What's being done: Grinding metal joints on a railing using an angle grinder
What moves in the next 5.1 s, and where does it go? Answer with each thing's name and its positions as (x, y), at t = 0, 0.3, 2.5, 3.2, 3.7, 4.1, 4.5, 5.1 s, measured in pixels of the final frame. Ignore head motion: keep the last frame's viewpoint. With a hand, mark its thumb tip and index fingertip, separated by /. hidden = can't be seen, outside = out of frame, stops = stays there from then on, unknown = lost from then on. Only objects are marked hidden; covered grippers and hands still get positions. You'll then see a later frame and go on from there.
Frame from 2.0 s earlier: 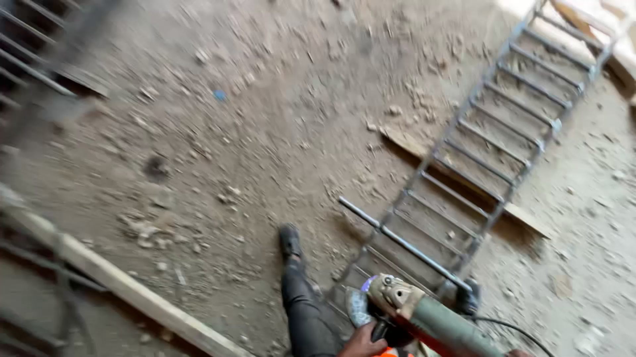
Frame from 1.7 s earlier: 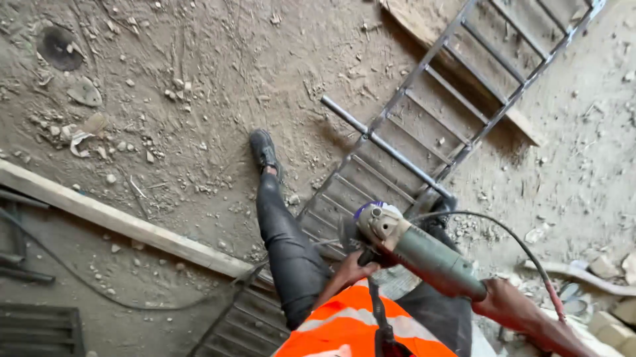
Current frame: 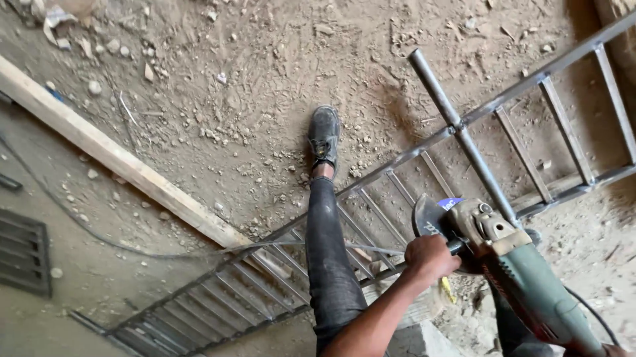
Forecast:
green angle grinder with power cord: (512, 263) (510, 229) hidden hidden (385, 231) (415, 269) (415, 263) (442, 328)
left hand: (457, 260)/(445, 252) (440, 225)/(436, 221) unknown

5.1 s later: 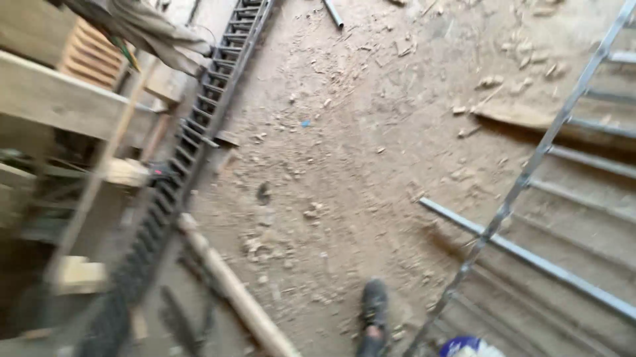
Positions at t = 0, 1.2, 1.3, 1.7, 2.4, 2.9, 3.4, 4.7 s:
green angle grinder with power cord: (475, 349) (439, 265) (440, 265) (445, 254) (448, 253) (448, 248) (424, 249) (410, 234)
right hand: outside/(540, 354) (486, 301)/(494, 290) (488, 301)/(497, 291) (494, 290)/(505, 282) (505, 287)/(510, 278) (499, 293)/(508, 283) (467, 290)/(479, 286) (450, 270)/(461, 271)

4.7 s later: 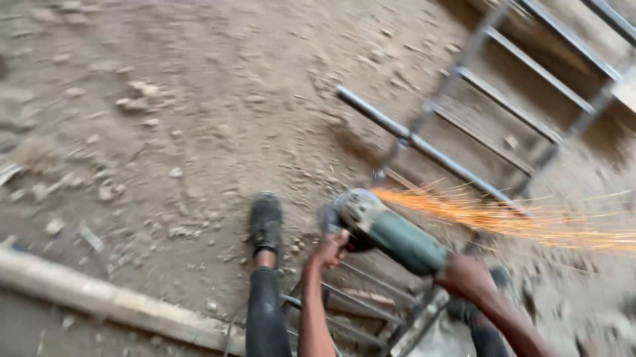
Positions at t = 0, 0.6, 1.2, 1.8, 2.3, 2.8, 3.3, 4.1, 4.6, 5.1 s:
green angle grinder with power cord: (386, 230) (433, 237) (430, 229) (432, 221) (436, 223) (485, 316) (460, 232) (419, 196) (429, 195) (421, 196)
left hand: (348, 231)/(350, 244) (397, 237)/(390, 241) (399, 231)/(392, 236) (401, 225)/(394, 228) (407, 227)/(402, 236) (467, 354)/(455, 354) (424, 222)/(409, 233) (393, 187)/(376, 190) (403, 191)/(383, 195) (400, 191)/(383, 204)
right hand: (445, 280)/(451, 279) (475, 288)/(483, 280) (480, 278)/(481, 271) (484, 271)/(492, 268) (491, 273)/(492, 260) outside/(551, 346) (514, 296)/(518, 286) (445, 252)/(456, 240) (459, 257)/(461, 254) (450, 261)/(454, 262)

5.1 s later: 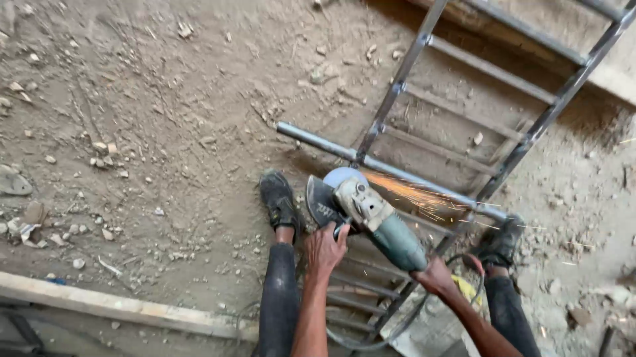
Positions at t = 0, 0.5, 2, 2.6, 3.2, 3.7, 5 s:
green angle grinder with power cord: (378, 218) (378, 219) (388, 217) (376, 230) (376, 211) (385, 210) (376, 233)
left hand: (347, 226)/(336, 236) (346, 225)/(337, 233) (360, 222)/(347, 230) (362, 220)/(347, 229) (343, 217)/(334, 227) (347, 219)/(341, 230) (349, 227)/(332, 234)
right hand: (410, 275)/(416, 272) (405, 273)/(414, 265) (414, 279)/(415, 269) (384, 294)/(386, 285) (418, 264)/(425, 256) (437, 261)/(443, 254) (390, 289)/(399, 285)

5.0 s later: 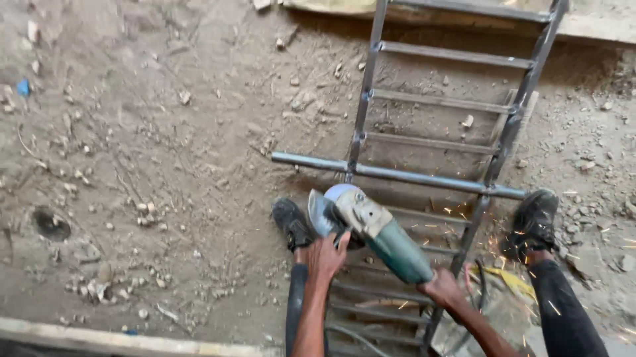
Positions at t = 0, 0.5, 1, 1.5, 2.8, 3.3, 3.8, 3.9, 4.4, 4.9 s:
green angle grinder with power cord: (381, 232) (377, 224) (380, 233) (381, 204) (380, 203) (383, 198) (387, 200) (383, 199) (381, 204) (380, 208)
left hand: (348, 230)/(337, 241) (359, 222)/(345, 231) (348, 239)/(339, 246) (345, 211)/(337, 223) (346, 207)/(339, 222) (353, 205)/(343, 215) (355, 211)/(347, 223) (351, 209)/(344, 222) (347, 210)/(338, 217) (345, 212)/(337, 219)
right hand: (408, 285)/(420, 280) (395, 283)/(401, 285) (428, 285)/(429, 283) (430, 254)/(432, 248) (431, 251)/(434, 245) (432, 251)/(441, 250) (449, 247)/(447, 241) (445, 244)/(443, 236) (429, 253)/(437, 249) (429, 259)/(431, 254)

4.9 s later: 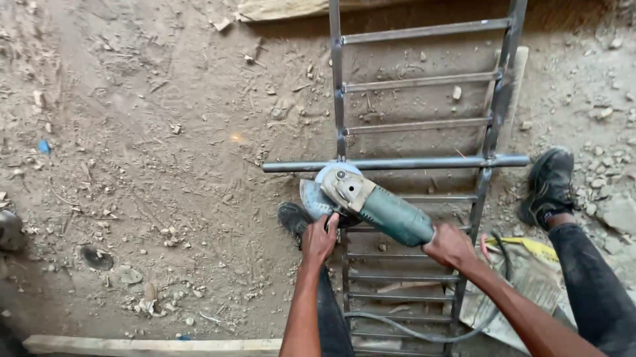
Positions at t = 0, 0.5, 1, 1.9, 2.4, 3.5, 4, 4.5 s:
green angle grinder with power cord: (371, 203) (369, 199) (374, 208) (407, 152) (426, 155) (591, 254) outside outside
left hand: (335, 215)/(332, 221) (338, 209)/(333, 218) (339, 217)/(340, 227) (376, 177)/(380, 185) (386, 182)/(386, 189) (564, 321)/(513, 306) outside outside
right hand: (427, 247)/(432, 240) (428, 242)/(434, 232) (432, 243)/(444, 241) (494, 163)/(484, 139) (513, 184)/(513, 173) outside outside unknown

